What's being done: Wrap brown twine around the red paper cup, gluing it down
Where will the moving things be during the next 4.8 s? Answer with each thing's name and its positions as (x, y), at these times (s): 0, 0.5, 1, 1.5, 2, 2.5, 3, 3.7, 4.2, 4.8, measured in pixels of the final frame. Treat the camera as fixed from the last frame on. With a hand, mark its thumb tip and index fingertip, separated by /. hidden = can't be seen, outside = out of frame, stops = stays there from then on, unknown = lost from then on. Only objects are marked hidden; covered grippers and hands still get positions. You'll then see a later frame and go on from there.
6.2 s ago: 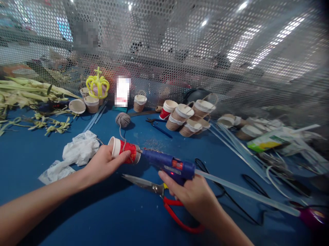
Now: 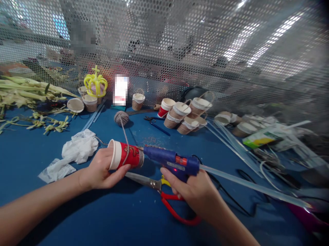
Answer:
red paper cup: (126, 155) (126, 154) (125, 150) (122, 148) (129, 158) (129, 160) (130, 165) (132, 168) (131, 168) (129, 164)
blue hot glue gun: (173, 163) (174, 162) (181, 156) (168, 141) (175, 146) stops
brown twine strand: (127, 143) (127, 143) (124, 138) (120, 137) (128, 144) (139, 147) (149, 150) (149, 152) (145, 151) (138, 145)
left hand: (127, 165)/(134, 165) (127, 165)/(134, 164) (127, 154)/(127, 161) (125, 147)/(123, 156) (131, 166)/(129, 172) (134, 161)/(131, 168) (136, 161)/(136, 166) (136, 172)/(127, 182) (133, 176)/(126, 189) (130, 174)/(128, 186)
right hand: (164, 169)/(160, 172) (168, 170)/(161, 172) (169, 165)/(170, 168) (168, 142)/(173, 149) (143, 136)/(136, 148) (138, 140)/(140, 141) (152, 129)/(154, 134) (148, 131)/(150, 137) (141, 138)/(144, 144) (134, 143)/(138, 148)

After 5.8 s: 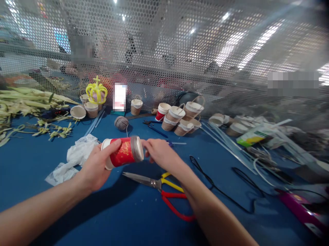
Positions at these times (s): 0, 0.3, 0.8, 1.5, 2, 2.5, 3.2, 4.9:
red paper cup: (123, 152) (122, 151) (123, 151) (127, 150) (130, 157) (134, 162) (134, 168) (125, 155)
blue hot glue gun: (170, 144) (170, 144) (170, 144) (170, 144) (170, 144) (170, 144) (170, 144) (163, 156)
brown twine strand: (139, 142) (133, 143) (135, 143) (140, 148) (130, 141) (127, 145) (130, 148) (123, 142)
left hand: (124, 140)/(126, 143) (121, 138)/(125, 142) (125, 141)/(129, 143) (131, 150)/(133, 149) (135, 158)/(138, 159) (138, 172)/(133, 178) (137, 168)/(131, 180) (126, 146)/(126, 159)
right hand: (140, 144)/(146, 154) (141, 148)/(139, 150) (140, 150)/(140, 154) (143, 149)/(145, 153) (153, 152)/(151, 156) (142, 141)/(129, 146) (142, 137)/(128, 146) (156, 166)/(156, 166)

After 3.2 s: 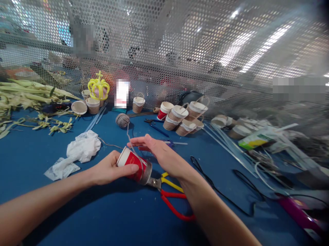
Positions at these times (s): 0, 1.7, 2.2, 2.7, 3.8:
red paper cup: (135, 166) (125, 152) stops
blue hot glue gun: (169, 144) (165, 155) (160, 163) (159, 167) (159, 162)
brown twine strand: (131, 146) (124, 139) stops
left hand: (138, 166)/(131, 178) (127, 144)/(126, 157) (128, 146)/(129, 157) (128, 145)/(128, 157) (128, 147)/(128, 160)
right hand: (144, 135)/(130, 143) (157, 165)/(157, 165) (154, 168)/(157, 175) (153, 172)/(157, 175) (155, 165)/(154, 169)

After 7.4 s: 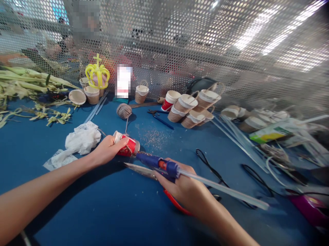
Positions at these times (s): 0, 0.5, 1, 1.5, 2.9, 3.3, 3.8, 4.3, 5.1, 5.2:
red paper cup: (126, 144) (127, 145) (127, 145) (127, 144) (133, 157) (134, 157) (134, 158) (134, 158) (130, 156) (130, 155)
blue hot glue gun: (160, 166) (162, 161) (168, 147) (167, 131) (163, 137) stops
brown twine strand: (126, 132) (126, 131) (126, 132) (126, 130) (150, 143) (150, 143) (149, 143) (146, 144) (142, 141) (142, 141)
left hand: (129, 139)/(125, 153) (128, 141)/(130, 152) (130, 141)/(128, 154) (127, 139)/(118, 151) (139, 152)/(137, 160) (139, 155)/(138, 164) (138, 160)/(134, 167) (135, 162)/(125, 173) (131, 159)/(125, 170) (130, 157)/(127, 168)
right hand: (157, 170)/(161, 174) (159, 167)/(163, 171) (159, 155)/(166, 165) (164, 131)/(168, 138) (154, 124)/(155, 128) (153, 122)/(154, 128) (150, 126)/(151, 131) (145, 132)/(146, 135) (140, 138)/(141, 141) (140, 138)/(140, 141)

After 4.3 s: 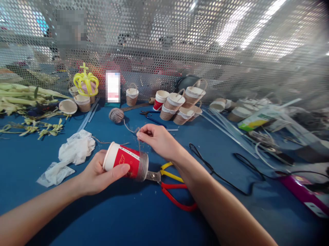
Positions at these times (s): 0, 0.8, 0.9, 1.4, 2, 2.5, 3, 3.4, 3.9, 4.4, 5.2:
red paper cup: (126, 162) (124, 160) (123, 159) (120, 158) (117, 145) (120, 150) (127, 155) (125, 159) (125, 166) (124, 164) (121, 153)
blue hot glue gun: (155, 137) (155, 137) (155, 137) (155, 137) (155, 137) (155, 137) (155, 137) (155, 137) (155, 137) (155, 137) (166, 135)
brown twine strand: (139, 146) (135, 143) (135, 143) (133, 142) (137, 134) (134, 145) (141, 154) (138, 156) (129, 153) (123, 149) (119, 139)
left hand: (128, 165)/(119, 178) (123, 163)/(119, 175) (123, 161)/(121, 172) (122, 153)/(128, 156) (120, 136)/(125, 139) (120, 135)/(128, 144) (131, 151)/(133, 154) (130, 151)/(132, 154) (132, 167)/(135, 169) (130, 161)/(131, 164) (126, 147)/(127, 153)
right hand: (137, 134)/(139, 137) (133, 140)/(134, 143) (133, 140)/(133, 144) (130, 141)/(131, 145) (141, 129)/(143, 138) (139, 156)/(143, 160) (144, 160)/(147, 163) (141, 165)/(145, 169) (142, 168)/(130, 157) (148, 157)/(140, 153) (158, 145)/(162, 148)

